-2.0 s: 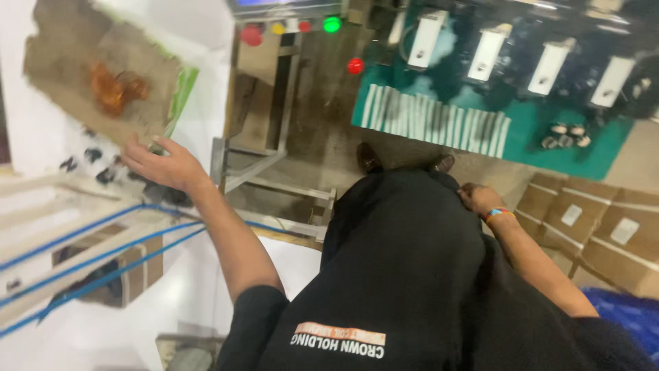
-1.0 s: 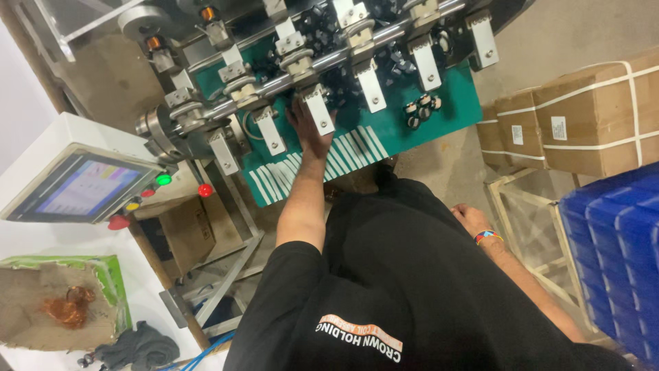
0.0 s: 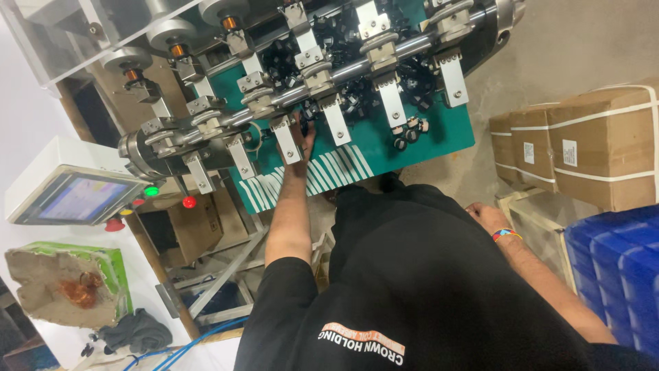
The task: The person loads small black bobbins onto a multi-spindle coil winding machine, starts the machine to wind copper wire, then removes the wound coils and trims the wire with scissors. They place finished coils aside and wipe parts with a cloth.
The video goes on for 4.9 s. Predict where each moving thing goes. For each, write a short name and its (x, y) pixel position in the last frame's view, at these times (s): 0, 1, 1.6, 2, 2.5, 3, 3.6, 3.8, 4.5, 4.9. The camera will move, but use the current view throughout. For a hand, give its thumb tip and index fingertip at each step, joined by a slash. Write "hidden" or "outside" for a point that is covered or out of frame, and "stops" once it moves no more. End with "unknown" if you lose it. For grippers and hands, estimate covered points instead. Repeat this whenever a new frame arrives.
handful of black bobbins: hidden (276, 127) (350, 161) (359, 155) (361, 141) (363, 160) (368, 161) (363, 161) (380, 147) (375, 158)
black bobbin: hidden hidden hidden hidden hidden hidden (463, 116) (469, 102) (478, 104) (478, 104)
left hand: (311, 115)/(297, 103) (282, 109)/(276, 100) (343, 139)/(356, 125) (358, 134)/(373, 124) (361, 130)/(374, 119) (366, 134)/(378, 137) (373, 142)/(380, 128) (370, 141)/(372, 136) (385, 148)/(383, 121) (383, 162)/(379, 140)
right hand: (462, 210)/(464, 209) (456, 196)/(456, 195) (363, 145)/(369, 145) (374, 147)/(375, 135) (380, 132)/(388, 121) (378, 138)/(379, 126) (433, 113)/(425, 112) (434, 103)/(426, 101) (387, 142)/(382, 138) (388, 152)/(383, 148)

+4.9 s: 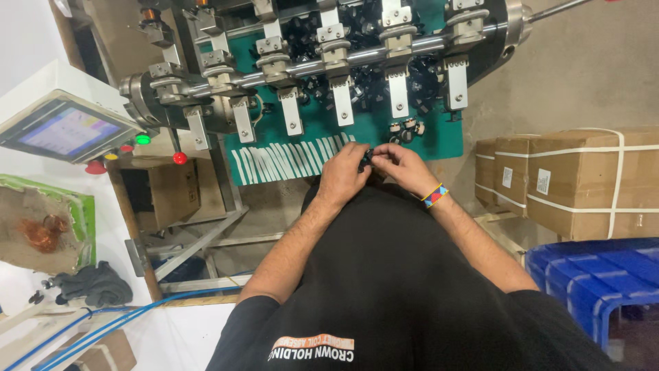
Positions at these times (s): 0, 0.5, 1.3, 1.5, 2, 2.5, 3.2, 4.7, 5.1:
handful of black bobbins: (362, 163) (352, 159) (333, 181) (338, 175) (355, 154) (348, 152) (334, 175) (324, 182) (312, 186)
black bobbin: hidden (370, 149) (411, 124) (415, 123) (407, 127) stops
black bobbin: hidden hidden hidden hidden hidden (352, 148) (364, 131) (344, 137) (344, 137)
black bobbin: hidden hidden hidden hidden hidden hidden hidden (273, 165) (250, 151)
left hand: (370, 168)/(369, 146) (364, 157)/(365, 145) (333, 162)/(343, 157) (338, 156)/(347, 150) (366, 159)/(369, 136) (357, 159)/(351, 132) (334, 156)/(337, 155) (330, 154)/(337, 163) (311, 173)/(320, 172)
right hand: (376, 160)/(372, 155) (377, 155)/(377, 153) (407, 137)/(405, 132) (408, 129)/(404, 129) (374, 144)/(369, 152) (370, 153)/(369, 145) (395, 132)/(395, 131) (339, 170)/(339, 157) (332, 152)/(332, 148)

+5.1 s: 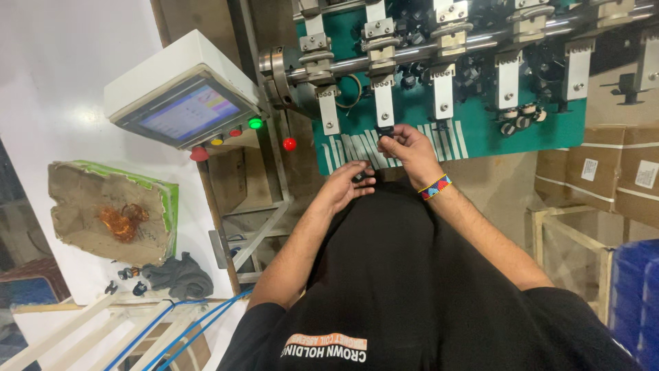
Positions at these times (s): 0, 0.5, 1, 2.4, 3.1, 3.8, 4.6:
handful of black bobbins: (360, 176) (355, 163) hidden hidden hidden hidden hidden
black bobbin: (386, 132) (363, 143) stops
black bobbin: hidden (357, 157) (336, 141) (304, 141) stops
bunch of taped coils: (522, 120) (522, 120) (522, 120) (505, 121) (469, 124) (456, 120) (277, 325)
left hand: (361, 163)/(368, 162) (364, 167)/(362, 148) (350, 164)/(334, 145) (314, 188)/(310, 199) (330, 222)/(327, 229) (336, 241)/(333, 246) (339, 254)/(329, 244)
right hand: (387, 140)/(386, 137) (370, 159)/(367, 155) (354, 147)/(351, 141) (455, 121)/(473, 102) (428, 132)/(428, 114) (434, 118)/(436, 108) (315, 290)/(307, 292)

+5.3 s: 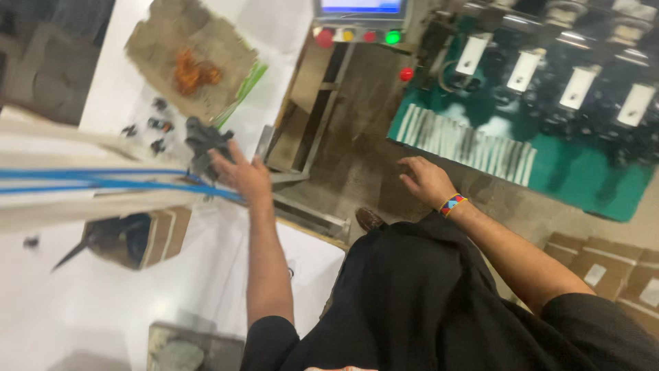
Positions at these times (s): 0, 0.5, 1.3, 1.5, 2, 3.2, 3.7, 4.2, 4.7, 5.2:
grey cloth: (206, 144) (270, 157) (304, 186) (309, 183) (204, 152) (205, 173) stops
roll of white tape: (456, 77) (456, 77) (456, 77) (456, 77) (456, 77) (482, 195) (530, 237) (534, 233) stops
left hand: (258, 155)/(230, 138) (259, 170)/(248, 159) (291, 173)/(294, 164) (289, 167)/(300, 163) (210, 143)/(182, 133) (459, 201)/(458, 176) (534, 206)/(538, 194) (539, 194)/(540, 183) (502, 227)/(497, 202) (526, 191)/(525, 180)
right hand: (404, 179)/(402, 164) (368, 182)/(364, 162) (296, 184)/(298, 191) (304, 190)/(309, 191) (423, 178)/(423, 151) (458, 208)/(459, 201) (505, 223)/(488, 229) (508, 216)/(492, 224) (488, 227)/(484, 224) (506, 218)/(489, 220)

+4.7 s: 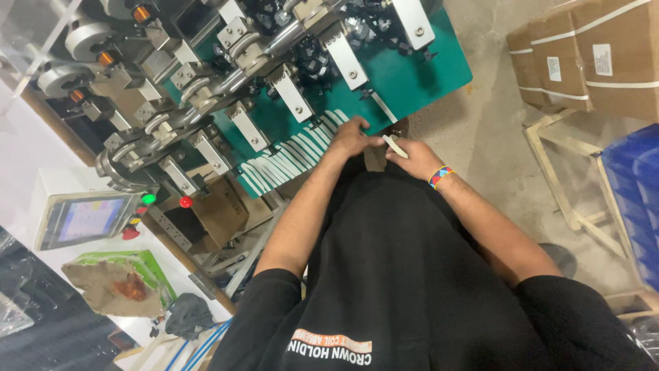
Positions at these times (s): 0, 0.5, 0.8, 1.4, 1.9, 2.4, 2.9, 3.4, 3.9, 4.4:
roll of white tape: (395, 146) (400, 139) (399, 140) (396, 150) (396, 144) (390, 152) (385, 147) (382, 153) (386, 147) (386, 137)
left hand: (392, 141)/(373, 121) (378, 94)/(368, 85) (379, 97)/(354, 76) (377, 111)/(368, 104) (371, 105)/(353, 84) (379, 125)/(367, 123) (366, 104)/(350, 86) (379, 139)/(365, 135) (356, 104)/(348, 94) (360, 102)/(337, 75)
right hand: (382, 153)/(383, 146) (392, 125)/(384, 138) (389, 135)/(398, 137) (386, 136)/(382, 146) (383, 137)/(392, 143) (379, 145)/(376, 153) (373, 144)/(381, 149) (368, 155)/(370, 152) (373, 133)/(372, 149) (368, 130)/(382, 132)

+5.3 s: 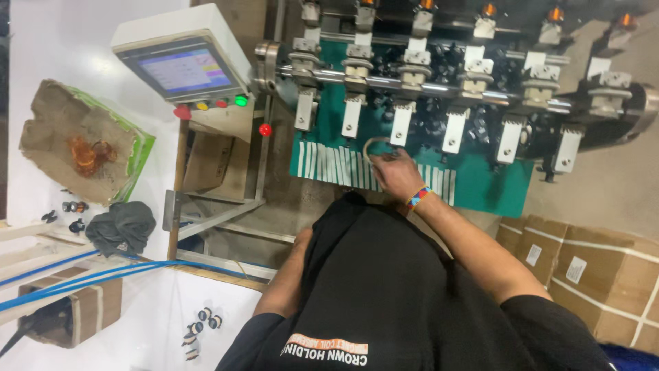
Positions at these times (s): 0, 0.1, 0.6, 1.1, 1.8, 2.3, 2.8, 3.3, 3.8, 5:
roll of white tape: (379, 150) (345, 130) (339, 106) (339, 106) (339, 106) (339, 106) hidden hidden hidden hidden
left hand: (324, 223)/(319, 231) (319, 212)/(315, 221) (326, 200)/(324, 201) (333, 202)/(329, 207) (305, 193)/(302, 204) (222, 132)/(239, 143) (260, 115)/(275, 125) (255, 112)/(273, 127) (258, 116)/(272, 129) (227, 118)/(256, 119)
right hand: (370, 165)/(364, 155) (350, 140)/(337, 127) (419, 201)/(422, 198) (423, 253)/(422, 257) (498, 218)/(492, 226) outside outside outside (652, 142)/(654, 148) (608, 129)/(618, 123)

